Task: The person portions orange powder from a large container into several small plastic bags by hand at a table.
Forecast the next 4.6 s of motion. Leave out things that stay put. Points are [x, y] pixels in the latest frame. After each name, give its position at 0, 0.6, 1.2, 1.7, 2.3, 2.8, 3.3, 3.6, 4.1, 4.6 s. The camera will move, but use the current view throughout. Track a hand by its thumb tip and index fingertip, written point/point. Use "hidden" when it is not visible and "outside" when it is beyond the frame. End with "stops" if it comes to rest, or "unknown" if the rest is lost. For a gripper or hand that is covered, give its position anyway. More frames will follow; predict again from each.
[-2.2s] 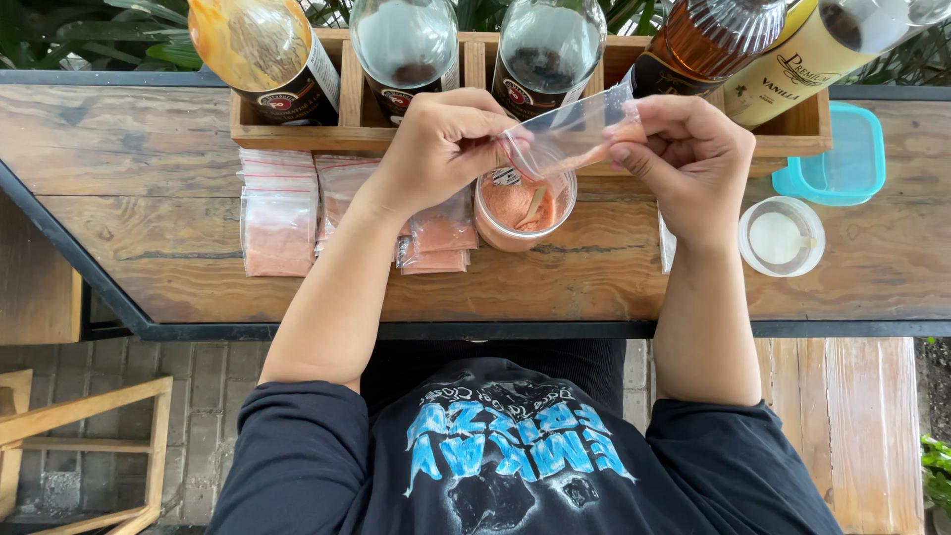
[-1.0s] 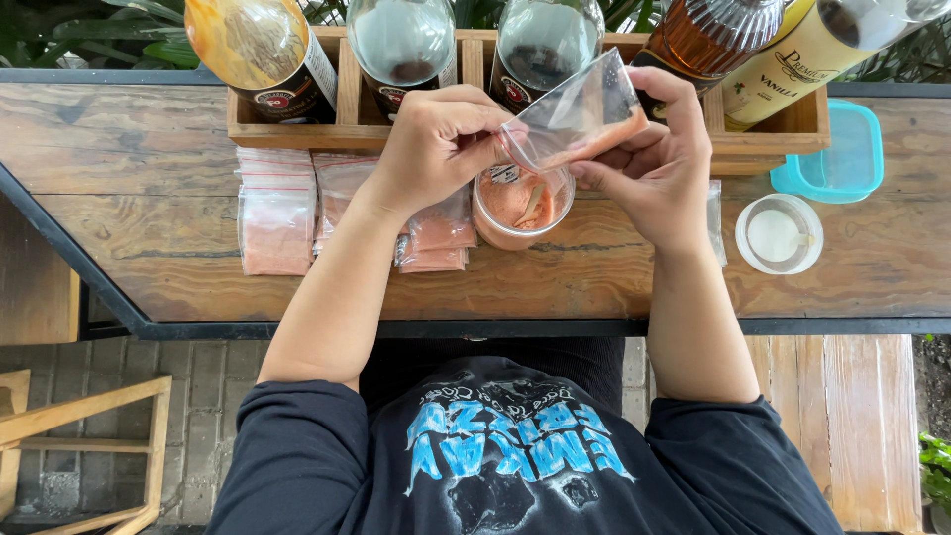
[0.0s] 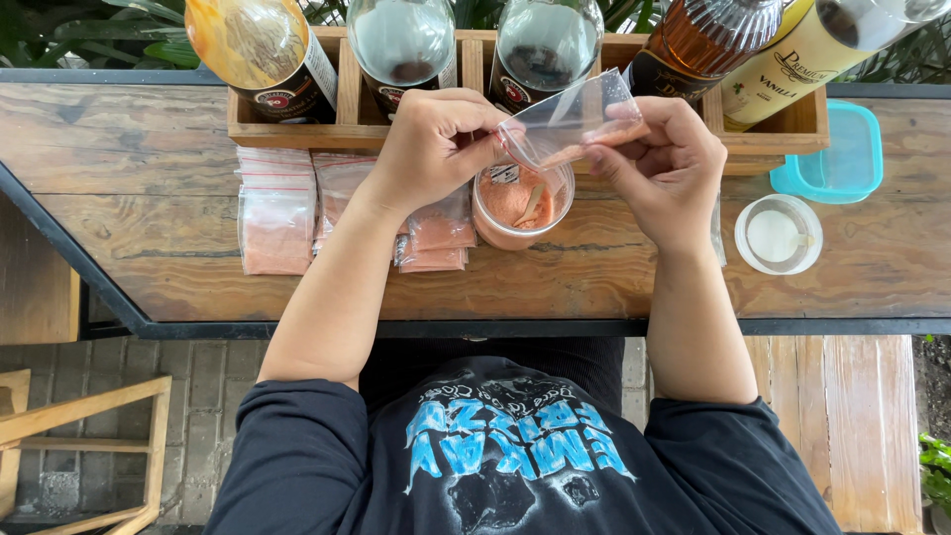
right hand: [588, 148]/[615, 119] [560, 159]/[617, 93] [580, 147]/[621, 100] [568, 156]/[617, 94] [570, 159]/[620, 95] [567, 154]/[625, 95] [560, 160]/[603, 125] [561, 160]/[592, 116] [547, 165]/[585, 125] [551, 164]/[578, 127]

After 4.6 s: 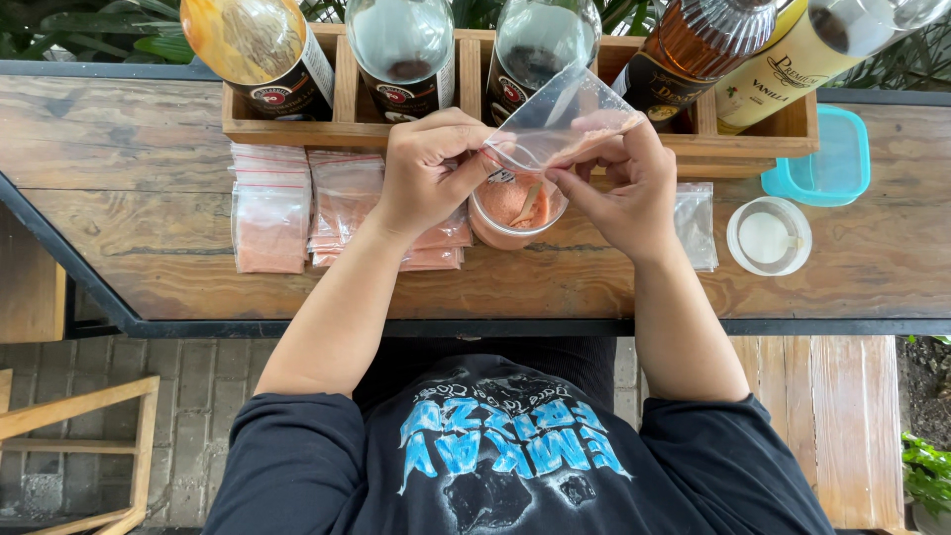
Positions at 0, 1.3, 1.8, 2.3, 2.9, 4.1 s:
left hand: [510, 145]/[510, 145] [509, 149]/[510, 149] [510, 151]/[509, 153] [510, 153]/[510, 156] [506, 145]/[508, 149] [515, 166]/[518, 155]
right hand: [548, 165]/[575, 128] [589, 140]/[590, 150] [627, 135]/[623, 129] [612, 132]/[617, 141] [542, 167]/[553, 164] [544, 173]/[560, 175]

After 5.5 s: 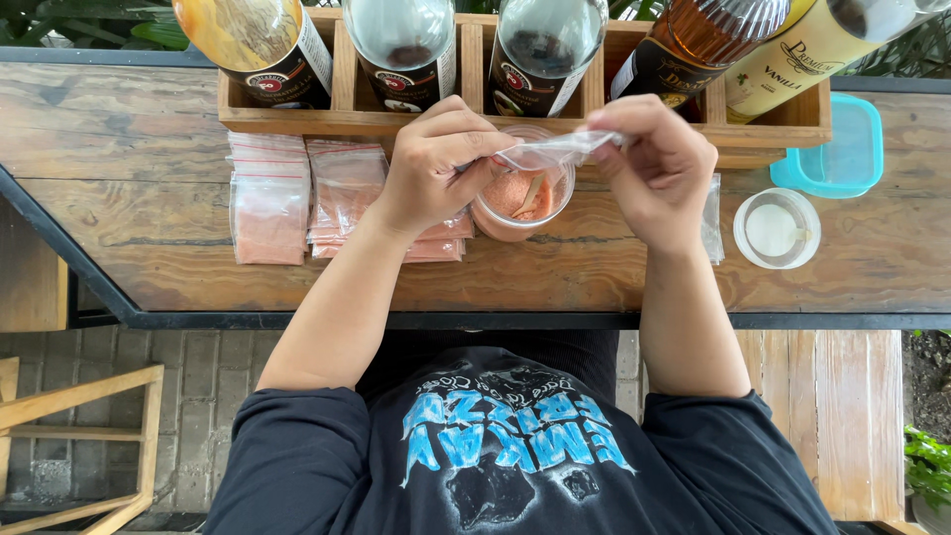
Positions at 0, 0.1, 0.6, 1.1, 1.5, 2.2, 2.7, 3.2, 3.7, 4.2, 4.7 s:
small clear zip bag: [560, 149] [569, 135] [562, 116] [562, 112] [561, 113] [623, 118] [546, 162] [660, 98] [743, 162] [696, 201] [676, 212]
left hand: [506, 147]/[516, 145] [502, 145]/[517, 145] [512, 149]/[516, 137] [519, 150]/[521, 141] [512, 145]/[517, 137] [542, 187]/[527, 99] [530, 141]/[534, 119] [625, 67]/[598, 45] [742, 198]/[767, 154] [703, 233]/[716, 187] [682, 243]/[698, 201]
right hand: [597, 139]/[594, 126] [586, 164]/[623, 84] [588, 136]/[625, 93] [545, 165]/[569, 156] [546, 167]/[574, 143] [620, 115]/[645, 122] [561, 143]/[570, 144] [697, 68]/[689, 87] [775, 165]/[809, 177] [727, 216]/[732, 192] [704, 236]/[702, 202]

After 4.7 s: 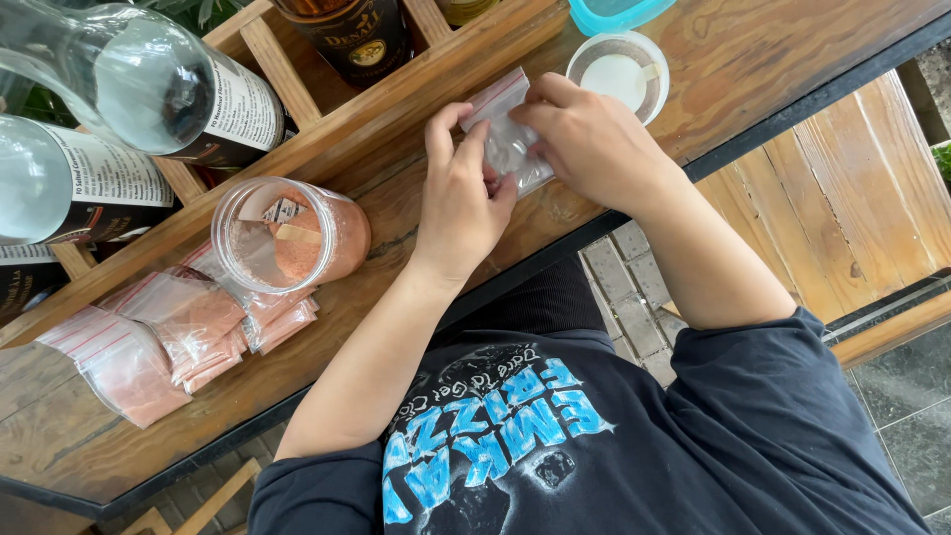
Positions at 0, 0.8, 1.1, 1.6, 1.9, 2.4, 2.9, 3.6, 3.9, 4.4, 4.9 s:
small clear zip bag with orange powder: [131, 374] [131, 374] [131, 374] [131, 374] [131, 374] [131, 374] [131, 374] [129, 385] [108, 420] outside outside
left hand: [512, 178]/[496, 127] [491, 206]/[476, 136] [297, 379]/[298, 332] [245, 368]/[234, 345] [239, 369]/[249, 355] [209, 397]/[228, 378] [40, 476]/[35, 463] [114, 432]/[103, 446] [81, 455]/[54, 458] outside outside
right hand: [539, 150]/[515, 116] [514, 145]/[494, 103] [411, 226]/[408, 226] [376, 261]/[394, 273] [336, 306]/[367, 308] [327, 336]/[359, 337] [149, 486]/[180, 459] [144, 388]/[60, 375] [94, 408]/[74, 411] outside outside

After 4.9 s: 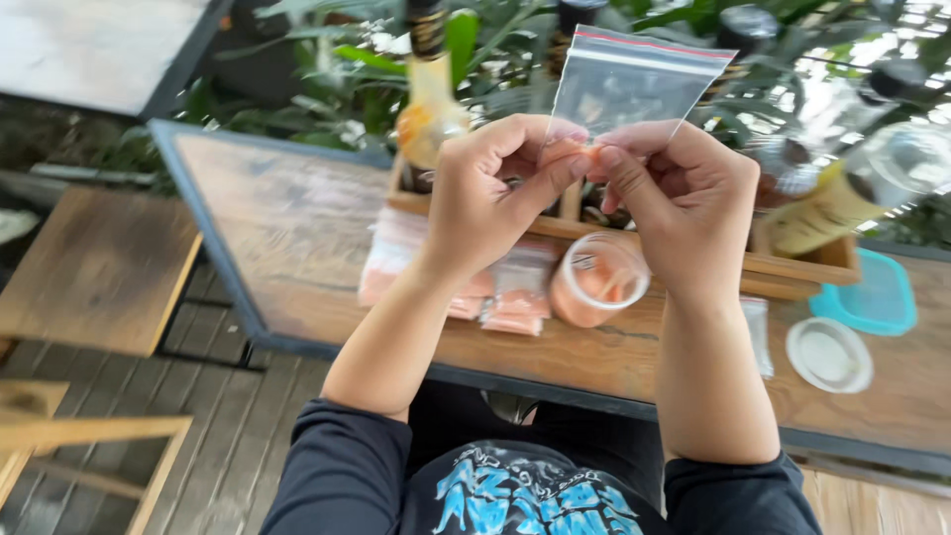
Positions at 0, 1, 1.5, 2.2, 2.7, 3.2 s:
small clear zip bag with orange powder: [624, 101] [704, 93] [681, 139] [676, 175] [663, 171] [666, 186]
left hand: [585, 163]/[579, 141] [663, 154]/[659, 147] [670, 120]/[675, 124] [693, 161]/[677, 154] [688, 171]/[666, 185] [664, 163]/[662, 184]
right hand: [603, 146]/[605, 149] [691, 152]/[716, 126] [671, 167]/[700, 132] [702, 188]/[730, 214] [679, 183]/[708, 209] [662, 191]/[671, 222]

